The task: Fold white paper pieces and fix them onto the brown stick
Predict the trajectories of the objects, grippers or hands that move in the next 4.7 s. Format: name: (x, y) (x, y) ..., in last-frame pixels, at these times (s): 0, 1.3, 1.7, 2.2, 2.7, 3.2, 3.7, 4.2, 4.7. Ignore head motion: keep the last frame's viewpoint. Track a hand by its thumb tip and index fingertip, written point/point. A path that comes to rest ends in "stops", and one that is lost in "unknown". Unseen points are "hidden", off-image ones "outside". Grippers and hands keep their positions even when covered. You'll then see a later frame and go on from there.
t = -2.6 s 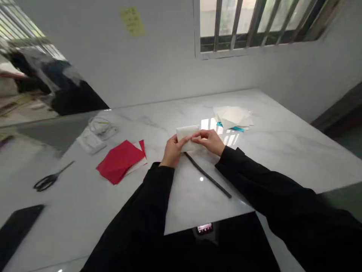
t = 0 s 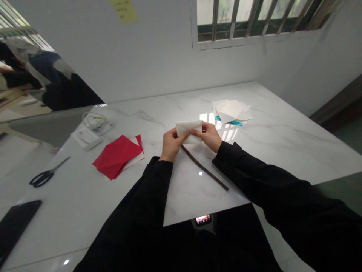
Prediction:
folded white paper: (189, 130) (188, 130) (187, 130) (187, 130) (181, 129) (179, 127) (170, 125) (181, 127) (191, 127)
small metal pin: hidden (188, 133) (188, 133) (187, 133) (182, 130) (177, 127) (169, 124) (182, 127) hidden
left hand: (191, 131)/(189, 129) (190, 131)/(186, 128) (190, 132)/(187, 130) (190, 131)/(187, 129) (183, 128)/(181, 126) (181, 130)/(176, 125) (169, 128)/(166, 126) (182, 131)/(180, 125) (175, 129)/(171, 128)
right hand: (188, 131)/(190, 127) (188, 134)/(188, 129) (188, 134)/(188, 129) (188, 132)/(188, 127) (201, 115)/(200, 121) (212, 115)/(211, 117) (203, 123)/(204, 127) (187, 131)/(189, 127) (192, 128)/(192, 129)

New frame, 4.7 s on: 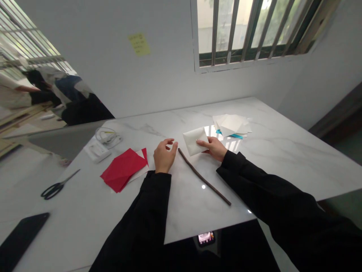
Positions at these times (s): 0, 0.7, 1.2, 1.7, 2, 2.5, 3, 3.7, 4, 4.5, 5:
folded white paper: (195, 141) (196, 142) (198, 148) (203, 150) (207, 150) (209, 153) (208, 148) (200, 152) (197, 148) stops
brown stick: (203, 179) (206, 192) (173, 196) (192, 196) (192, 197) (194, 198) (194, 202) (204, 203) (208, 209) (212, 211) (208, 208)
left hand: (180, 142)/(177, 141) (191, 147)/(189, 146) (190, 150)/(195, 145) (191, 148)/(191, 143) (197, 155)/(198, 150) (203, 160)/(201, 152) (202, 159)/(202, 152) (198, 155)/(196, 149) (195, 152)/(195, 143) stops
right hand: (196, 141)/(196, 142) (198, 143)/(197, 142) (200, 148)/(195, 148) (204, 151)/(202, 151) (205, 153)/(206, 152) (205, 155)/(207, 152) (205, 156)/(204, 153) (201, 152)/(197, 151) (197, 148)/(195, 148) stops

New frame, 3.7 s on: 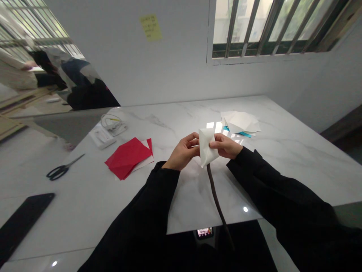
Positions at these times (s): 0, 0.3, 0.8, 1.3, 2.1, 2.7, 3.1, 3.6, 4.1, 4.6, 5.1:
folded white paper: (207, 147) (203, 143) (202, 146) (200, 144) (203, 147) (201, 144) (186, 135) (186, 134) (201, 118) (191, 120) (198, 121)
brown stick: (215, 198) (215, 198) (213, 199) (211, 195) (219, 198) (209, 194) (213, 173) (213, 172) (208, 165) (206, 162) (197, 168)
small metal pin: hidden hidden hidden hidden hidden (202, 143) (187, 133) (186, 133) (202, 117) (192, 119) (199, 121)
left hand: (206, 149)/(203, 143) (202, 146)/(202, 137) (202, 147)/(202, 138) (202, 146)/(202, 137) (204, 150)/(203, 141) (201, 145)/(202, 139) (186, 133)/(185, 129) (185, 134)/(185, 130) (194, 137)/(197, 135) (199, 142)/(199, 142) (198, 141)/(200, 140)
right hand: (209, 146)/(204, 145) (204, 143)/(201, 142) (201, 145)/(200, 144) (201, 144)/(200, 144) (202, 147)/(202, 147) (202, 142)/(200, 143) (199, 159)/(197, 162) (199, 160)/(198, 163) (201, 146)/(200, 150) (201, 146)/(202, 153) (217, 123)/(209, 131)

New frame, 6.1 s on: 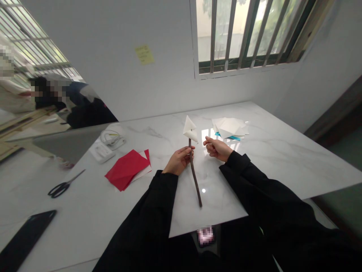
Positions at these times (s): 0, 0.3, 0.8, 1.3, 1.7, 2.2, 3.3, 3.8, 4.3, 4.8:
folded white paper: (191, 129) (191, 130) (192, 131) (194, 131) (190, 129) (180, 132) (179, 144) (178, 144) (177, 144) (182, 145)
brown stick: (193, 172) (194, 173) (193, 174) (192, 174) (192, 174) (203, 168) (210, 179) (210, 177) (210, 176) (203, 187)
small metal pin: (191, 129) (192, 130) (192, 131) (194, 131) (192, 129) (181, 133) (180, 143) (179, 143) (178, 144) (183, 144)
left hand: (192, 149)/(194, 149) (192, 149)/(194, 150) (192, 149)/(194, 150) (192, 149)/(194, 150) (191, 149)/(193, 148) (186, 144)/(187, 143) (178, 144)/(178, 140) (177, 143)/(177, 140) (177, 143)/(177, 139) (181, 144)/(181, 140)
right hand: (204, 136)/(205, 144) (203, 136)/(201, 147) (205, 135)/(202, 143) (207, 134)/(204, 138) (205, 135)/(205, 144) (194, 161)/(195, 167) (200, 175)/(203, 179) (200, 173)/(203, 177) (200, 173)/(202, 178) (198, 142)/(197, 147)

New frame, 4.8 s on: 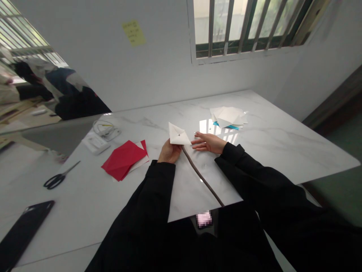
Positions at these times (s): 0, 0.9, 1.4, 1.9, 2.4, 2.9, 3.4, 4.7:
folded white paper: (179, 135) (192, 140) (196, 136) (195, 138) (194, 137) (190, 135) (190, 135) (195, 127)
brown stick: (200, 176) (195, 188) (187, 186) (177, 192) (177, 193) (181, 193) (183, 191) (180, 192)
small metal pin: (179, 134) (192, 138) (197, 134) (196, 136) (194, 135) (193, 135) (196, 130) hidden
left hand: (178, 134)/(177, 129) (191, 137)/(191, 133) (184, 137)/(184, 137) (196, 142)/(192, 143) (195, 142)/(191, 142) (193, 141)/(189, 141) (192, 140)/(188, 139) (191, 138)/(186, 139)
right hand: (195, 131)/(194, 137) (193, 136)/(192, 136) (197, 131)/(198, 129) (196, 132)/(197, 130) (196, 132)/(198, 127) (192, 136)/(193, 133) (196, 131)/(197, 130) (198, 124)/(199, 132)

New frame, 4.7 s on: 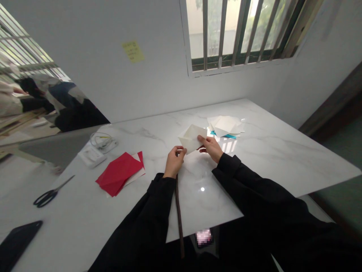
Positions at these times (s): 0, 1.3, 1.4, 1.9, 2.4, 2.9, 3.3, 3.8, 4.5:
folded white paper: (193, 138) (190, 150) (191, 151) (195, 147) (178, 135) (179, 139) (74, 147) (108, 178) (111, 176)
brown stick: (178, 208) (172, 213) (173, 213) (171, 214) (193, 200) (177, 211) (184, 192) (182, 197) (183, 184)
left hand: (189, 149)/(184, 150) (192, 158)/(189, 150) (192, 154)/(188, 151) (188, 145)/(187, 154) (169, 143)/(175, 143) (168, 144)/(174, 146) (91, 164)/(69, 143) (134, 179)/(134, 168) (190, 146)/(188, 144)
right hand: (196, 135)/(197, 143) (195, 147)/(194, 133) (195, 142)/(193, 142) (200, 135)/(199, 137) (181, 178)/(177, 167) (179, 176)/(178, 169) (184, 161)/(183, 157) (183, 164)/(181, 161) (183, 153)/(189, 148)

